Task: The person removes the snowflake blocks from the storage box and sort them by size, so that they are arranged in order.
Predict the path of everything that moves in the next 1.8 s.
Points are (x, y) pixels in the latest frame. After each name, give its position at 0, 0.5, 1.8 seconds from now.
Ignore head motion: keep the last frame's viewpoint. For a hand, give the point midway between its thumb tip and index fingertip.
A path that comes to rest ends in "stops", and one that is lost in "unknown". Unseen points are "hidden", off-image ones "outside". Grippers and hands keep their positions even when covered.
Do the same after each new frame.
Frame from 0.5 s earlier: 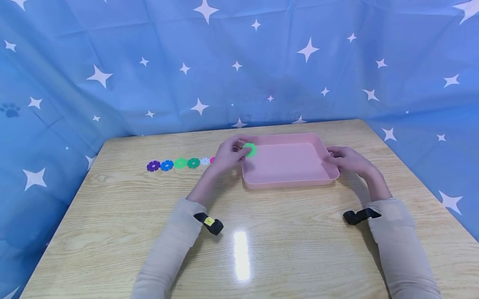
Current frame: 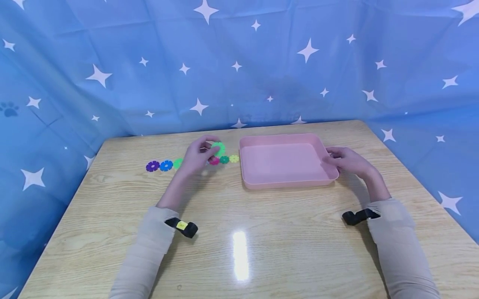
light green snowflake block: (219, 149) (180, 153) (139, 167)
left hand: (225, 144) (186, 147) (142, 162)

